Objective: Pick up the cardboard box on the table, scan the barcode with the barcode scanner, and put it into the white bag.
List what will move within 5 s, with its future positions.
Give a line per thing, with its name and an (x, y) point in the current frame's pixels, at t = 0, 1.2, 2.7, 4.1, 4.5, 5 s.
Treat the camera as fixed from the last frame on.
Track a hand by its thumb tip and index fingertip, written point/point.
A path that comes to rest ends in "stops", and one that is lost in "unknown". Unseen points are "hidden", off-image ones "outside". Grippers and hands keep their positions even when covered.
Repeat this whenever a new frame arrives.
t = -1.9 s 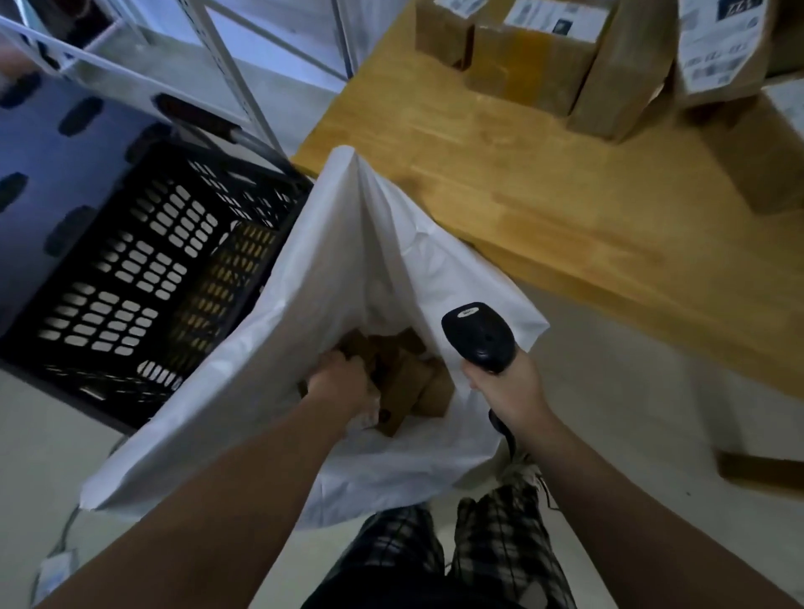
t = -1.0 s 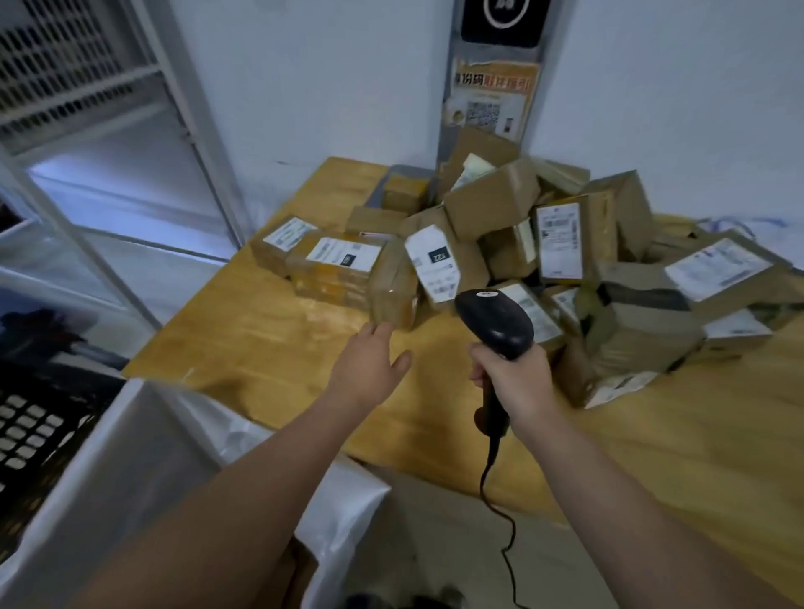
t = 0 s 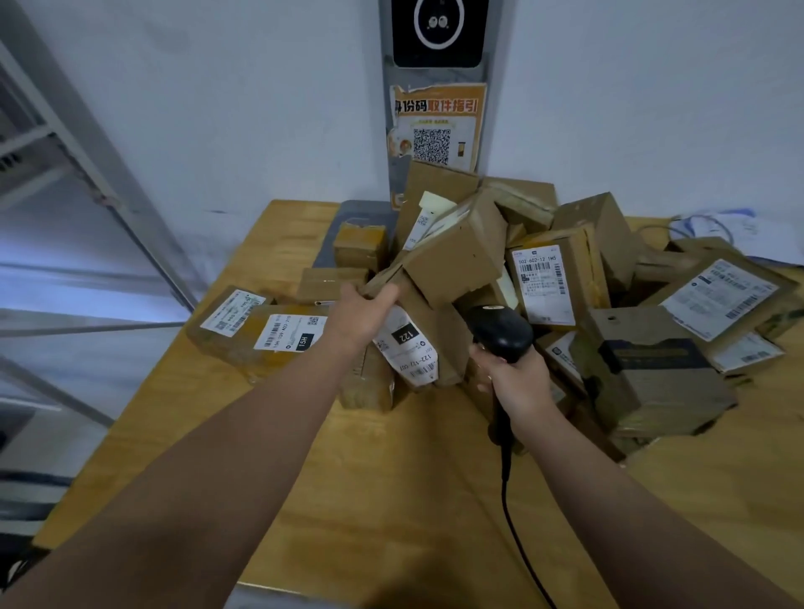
black handheld barcode scanner: (501, 339) (620, 384) (573, 407) (579, 474) (505, 497) outside
cardboard box with 122 label: (416, 333) (489, 408) (474, 433) (451, 421) (393, 487) outside
left hand: (395, 285)/(361, 286) (482, 440)/(411, 384) (458, 390)/(423, 366) (442, 386)/(408, 369) (351, 467)/(314, 441) outside
right hand: (470, 344)/(485, 335) (554, 402)/(586, 374) (532, 425)/(542, 418) (549, 501)/(558, 512) (467, 527)/(485, 553) outside

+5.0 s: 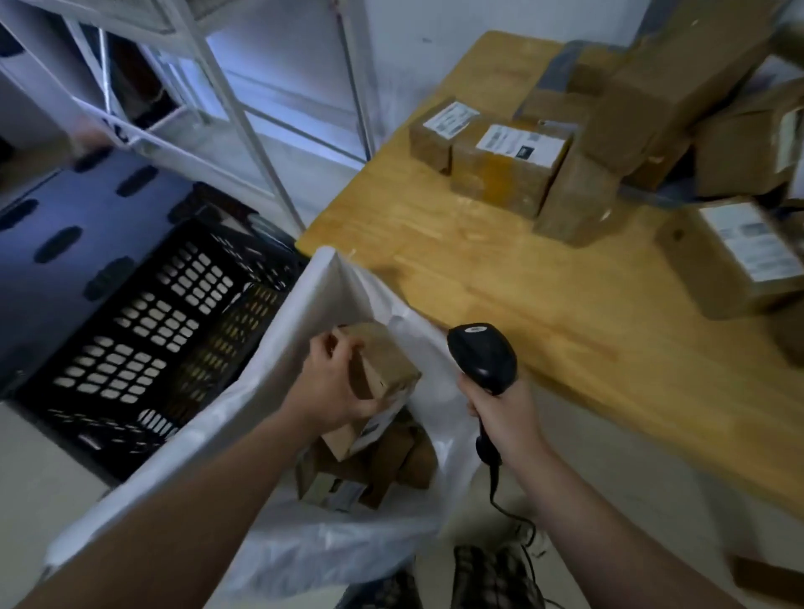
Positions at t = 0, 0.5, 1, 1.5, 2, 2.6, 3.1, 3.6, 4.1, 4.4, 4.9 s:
black handheld barcode scanner: (484, 362) (448, 356) (438, 376) (472, 345) (666, 316) (795, 122) outside outside outside outside outside
cardboard box with 122 label: (368, 387) (368, 357) (369, 375) hidden hidden hidden hidden hidden hidden hidden hidden
long cardboard box with 15H label: (672, 82) (672, 82) (672, 82) (672, 82) (672, 82) (680, 77) (707, 65) (796, 106) outside outside (719, 171)
left hand: (393, 402)/(358, 335) (380, 391)/(345, 351) (390, 398)/(381, 371) (406, 391)/(398, 369) (533, 324)/(515, 292) (686, 117)/(609, 60) (698, 27)/(667, 39) outside outside/(786, 91) outside (782, 212)/(717, 187)
right hand: (456, 379)/(464, 385) (425, 374)/(450, 339) (438, 402)/(439, 386) (480, 382)/(488, 381) (641, 357)/(662, 358) (749, 132)/(752, 138) outside outside outside outside outside

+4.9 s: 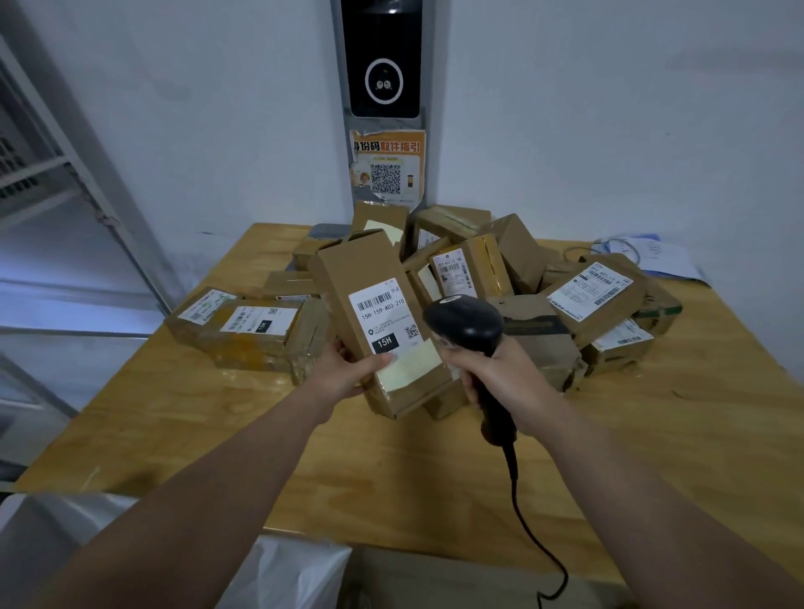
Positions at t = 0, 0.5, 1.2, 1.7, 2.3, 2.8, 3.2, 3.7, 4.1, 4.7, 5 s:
black handheld barcode scanner: (467, 330) (453, 342) (444, 358) (318, 511) outside outside outside outside (361, 583) (446, 383) (406, 351)
long cardboard box with 15H label: (378, 323) (380, 325) (359, 334) (190, 439) (167, 563) outside outside outside stops
cardboard box with 150 label: (309, 339) (309, 339) (309, 339) (309, 339) (309, 339) (309, 339) (309, 339) (309, 339) (309, 339) (309, 339) (319, 325)
left hand: (393, 354)/(371, 338) (394, 357)/(367, 337) (376, 371)/(345, 349) (174, 538)/(109, 490) outside outside outside outside (242, 580)/(247, 561) (353, 390)/(331, 371) (347, 355)/(302, 329)
right hand: (440, 352)/(457, 375) (437, 374)/(448, 393) (419, 390)/(435, 413) (295, 557)/(302, 555) outside outside outside outside outside (432, 410)/(441, 423) (388, 370)/(394, 377)

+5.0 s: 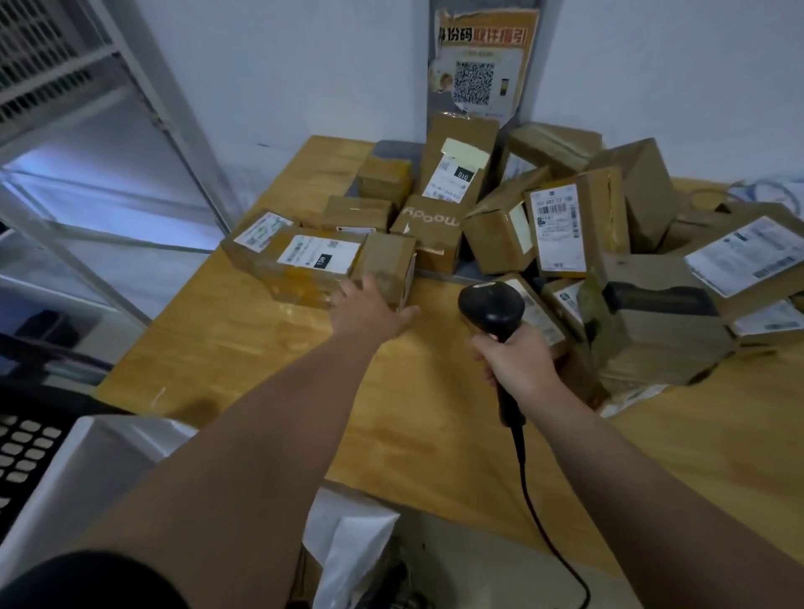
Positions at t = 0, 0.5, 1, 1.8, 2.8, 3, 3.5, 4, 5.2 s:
black handheld barcode scanner: (494, 315) (496, 312) (548, 336) (530, 346) (524, 349) (526, 350) (447, 410) (277, 503) (431, 328)
cardboard box with 150 label: (384, 267) (419, 279) (458, 322) (445, 346) (435, 336) (436, 339) (351, 409) (185, 539) hidden
left hand: (416, 307)/(366, 272) (411, 295)/(376, 282) (421, 286)/(390, 275) (421, 308)/(399, 296) (412, 302)/(388, 294) (413, 304)/(389, 297) (320, 390)/(285, 384) (186, 591)/(133, 528) (333, 351)/(309, 317)
right hand: (469, 336)/(474, 345) (461, 318)/(470, 315) (504, 360)/(499, 336) (503, 366)/(521, 385) (507, 377)/(525, 396) (509, 377)/(524, 396) (421, 450)/(428, 459) (269, 546)/(276, 538) (413, 356)/(421, 364)

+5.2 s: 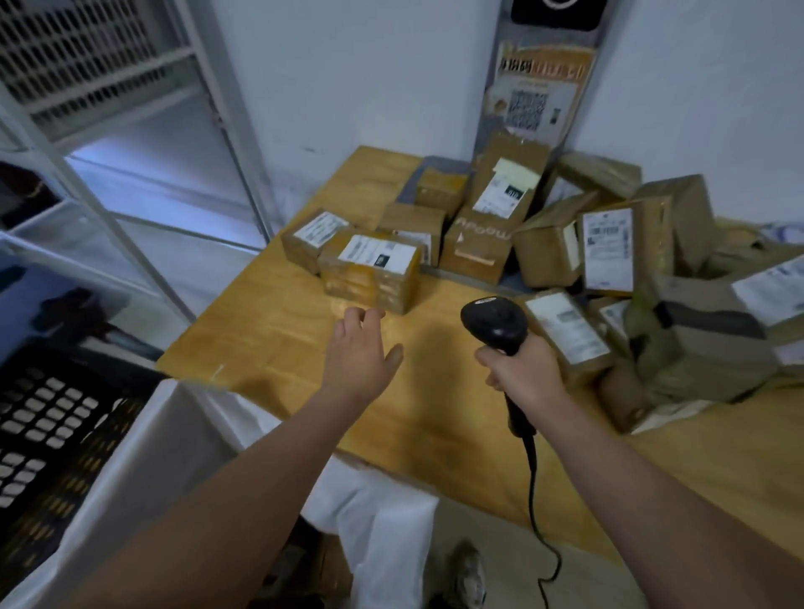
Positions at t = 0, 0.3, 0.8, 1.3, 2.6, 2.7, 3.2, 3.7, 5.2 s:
black handheld barcode scanner: (496, 328) (493, 268) (468, 285) (480, 327) (574, 395) (576, 399) (589, 401) (595, 416) (445, 458)
cardboard box with yellow tape: (371, 269) (374, 264) (394, 304) (422, 339) (475, 353) (475, 354) (479, 354) (480, 356) (325, 448)
left hand: (400, 341)/(379, 308) (405, 267)/(375, 248) (385, 279)/(338, 264) (412, 313)/(372, 307) (474, 378)/(435, 328) (474, 378)/(436, 329) (480, 382)/(442, 331) (480, 381)/(439, 331) (337, 504)/(254, 425)
right hand: (478, 351)/(484, 360) (482, 290)/(490, 300) (453, 311)/(467, 313) (452, 347)/(464, 334) (544, 403)/(553, 439) (549, 406)/(560, 445) (562, 411)/(573, 454) (567, 425)/(574, 464) (426, 495)/(432, 517)

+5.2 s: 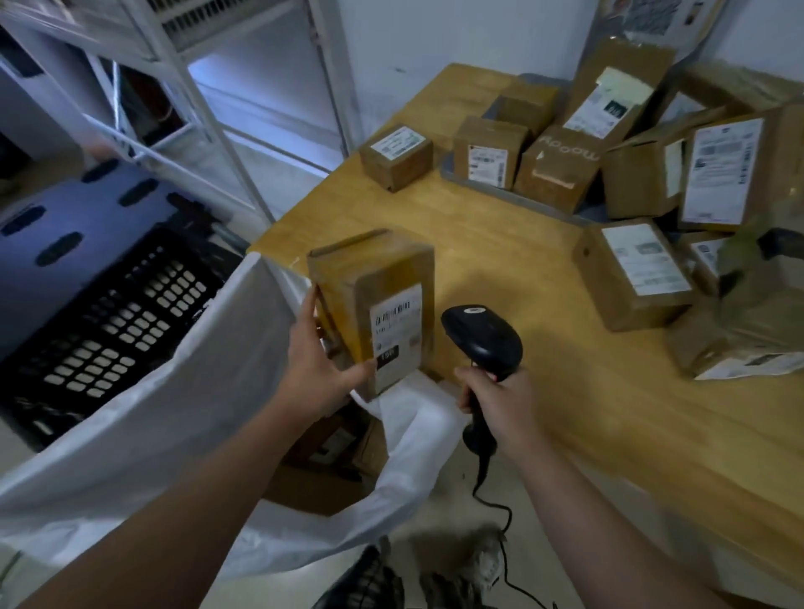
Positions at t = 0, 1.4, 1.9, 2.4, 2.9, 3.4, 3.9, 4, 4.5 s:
black handheld barcode scanner: (482, 345) (402, 356) (560, 213) (503, 119) (463, 128) (468, 128) (652, 226) (686, 244) (662, 305)
cardboard box with yellow tape: (374, 311) (231, 460) hidden hidden hidden hidden hidden hidden hidden
small cardboard box with white label: (397, 157) (397, 157) (397, 157) (397, 157) (405, 158) (417, 148) (546, 253) (568, 267) (550, 280)
left hand: (379, 361)/(319, 284) (321, 353)/(325, 316) (452, 254)/(441, 223) (426, 171)/(410, 150) (417, 163)/(401, 122) (427, 130)/(402, 151) (516, 225)/(516, 222) (531, 255)/(537, 254) (533, 297)/(513, 284)
right hand: (459, 374)/(462, 392) (387, 386)/(397, 396) (533, 244)/(533, 243) (486, 142)/(486, 153) (454, 146)/(454, 153) (425, 153)/(456, 137) (598, 239)/(599, 236) (634, 251)/(631, 247) (632, 328)/(632, 352)

